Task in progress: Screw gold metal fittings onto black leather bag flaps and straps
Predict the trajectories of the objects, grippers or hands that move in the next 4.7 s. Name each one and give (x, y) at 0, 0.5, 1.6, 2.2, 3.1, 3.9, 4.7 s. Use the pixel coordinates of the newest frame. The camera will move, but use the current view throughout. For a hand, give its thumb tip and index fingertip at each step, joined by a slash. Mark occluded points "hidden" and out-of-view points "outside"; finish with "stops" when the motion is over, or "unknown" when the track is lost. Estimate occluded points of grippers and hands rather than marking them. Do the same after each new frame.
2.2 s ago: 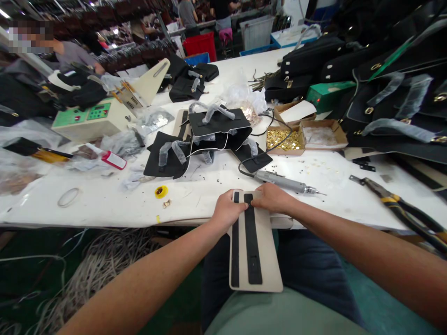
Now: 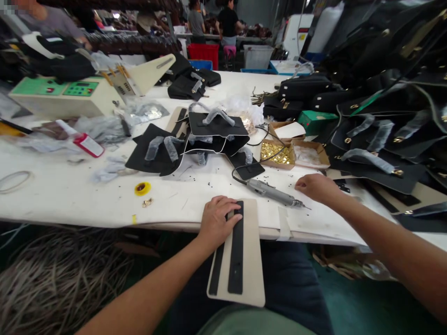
black leather bag flap with beige striped back: (237, 252) (240, 254) (240, 254) (240, 259) (241, 255) (241, 251) (243, 259)
grey electric screwdriver: (274, 193) (274, 193) (274, 193) (274, 193) (274, 193) (273, 183) (261, 180)
small gold screw: hidden hidden (267, 199) (239, 211) stops
right hand: (298, 188)/(297, 190) (298, 188)/(300, 190) (267, 200)/(270, 202) (241, 212)/(242, 215) (241, 211)/(243, 215) (275, 191)/(272, 188) (233, 189)/(242, 199)

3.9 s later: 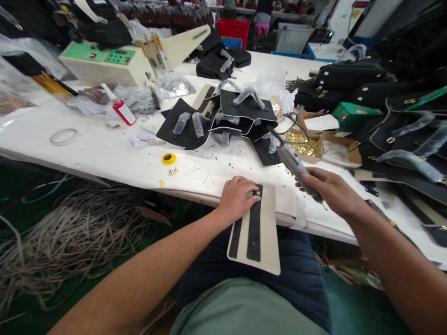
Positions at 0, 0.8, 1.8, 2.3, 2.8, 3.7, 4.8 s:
black leather bag flap with beige striped back: (255, 228) (257, 235) (257, 235) (259, 235) (258, 229) (254, 226) (257, 241)
grey electric screwdriver: (298, 170) (294, 161) (285, 163) (287, 163) (277, 165) (285, 181) (285, 181)
left hand: (258, 199)/(258, 192) (260, 199)/(259, 192) (260, 199)/(258, 193) (260, 198)/(259, 193) (260, 199)/(257, 192) (258, 201)/(255, 197) (247, 204)/(250, 202)
right hand: (300, 177)/(295, 175) (261, 166)/(267, 179) (255, 173)/(260, 180) (257, 172)/(262, 182) (253, 171)/(260, 182) (277, 204)/(280, 193) (272, 225)/(271, 215)

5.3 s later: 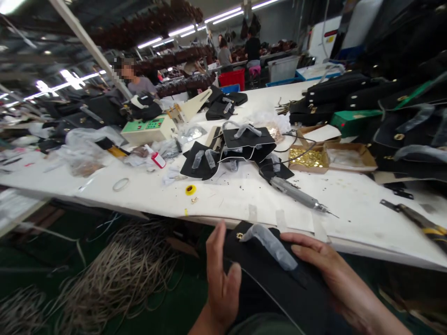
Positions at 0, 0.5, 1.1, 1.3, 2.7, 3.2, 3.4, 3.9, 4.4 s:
black leather bag flap with beige striped back: (279, 279) (220, 255) (198, 267) (192, 264) (293, 306) (288, 307) (285, 301) (275, 268) (271, 251)
gold metal buckle fitting: hidden hidden (193, 203) (197, 201) (287, 278) (285, 282) (280, 279) (278, 260) hidden
left hand: (239, 260)/(224, 225) (210, 269)/(215, 263) (190, 251)/(201, 253) (185, 247)/(198, 245) (284, 310)/(293, 302) (284, 307)/(289, 299) (275, 297)/(285, 293) (274, 267)/(279, 266) (274, 219)/(273, 214)
right hand: (289, 245)/(279, 236) (219, 230)/(220, 235) (195, 202)/(196, 203) (197, 202)/(198, 202) (289, 279)/(288, 284) (285, 287)/(287, 288) (282, 284)/(283, 270) (290, 277)/(277, 264) (277, 214)/(283, 220)

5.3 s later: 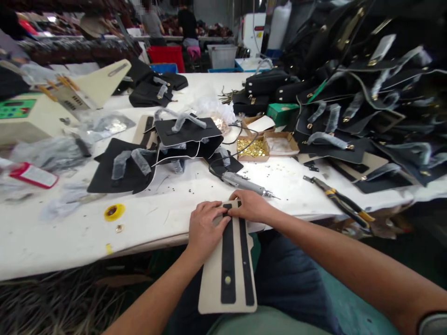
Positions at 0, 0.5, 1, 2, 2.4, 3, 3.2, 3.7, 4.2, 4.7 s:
grey electric screwdriver: (245, 184) (245, 184) (245, 184) (245, 184) (245, 184) (245, 184) (245, 184) (245, 184) (247, 185) (253, 170)
small gold screw: hidden hidden hidden (289, 172) (227, 215) stops
right hand: (231, 211)/(231, 202) (292, 175)/(291, 174) (295, 174)/(296, 175) (288, 175)/(289, 174) (227, 217)/(228, 220) (228, 216)/(230, 220) (228, 215)/(231, 219) (227, 215)/(232, 216) (240, 194)/(242, 185) (250, 173)/(246, 174)

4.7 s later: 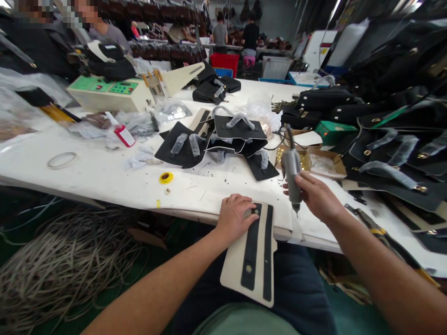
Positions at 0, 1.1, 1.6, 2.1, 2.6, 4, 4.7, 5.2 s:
black leather bag flap with beige striped back: (250, 252) (252, 256) (252, 256) (252, 256) (253, 256) (255, 251) (256, 262) (256, 254)
grey electric screwdriver: (292, 177) (289, 179) (286, 179) (284, 179) (284, 179) (297, 196) stops
left hand: (257, 216)/(256, 208) (259, 216)/(257, 208) (259, 216)/(257, 208) (259, 215)/(257, 208) (259, 215)/(258, 208) (256, 215)/(253, 213) (247, 226)/(252, 222) (255, 233)/(260, 224)
right hand: (293, 177)/(287, 177) (257, 185)/(263, 191) unknown

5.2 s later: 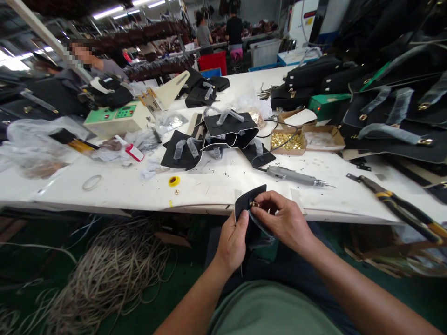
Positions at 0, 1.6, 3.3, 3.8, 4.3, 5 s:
black leather bag flap with beige striped back: (251, 228) (261, 217) hidden hidden hidden hidden
gold metal buckle fitting: (253, 203) (251, 181) hidden hidden hidden hidden
right hand: (254, 208)/(255, 205) (274, 198)/(271, 197) (283, 189)/(281, 196) (237, 202)/(241, 209) (201, 198)/(206, 204) (189, 162)/(182, 160)

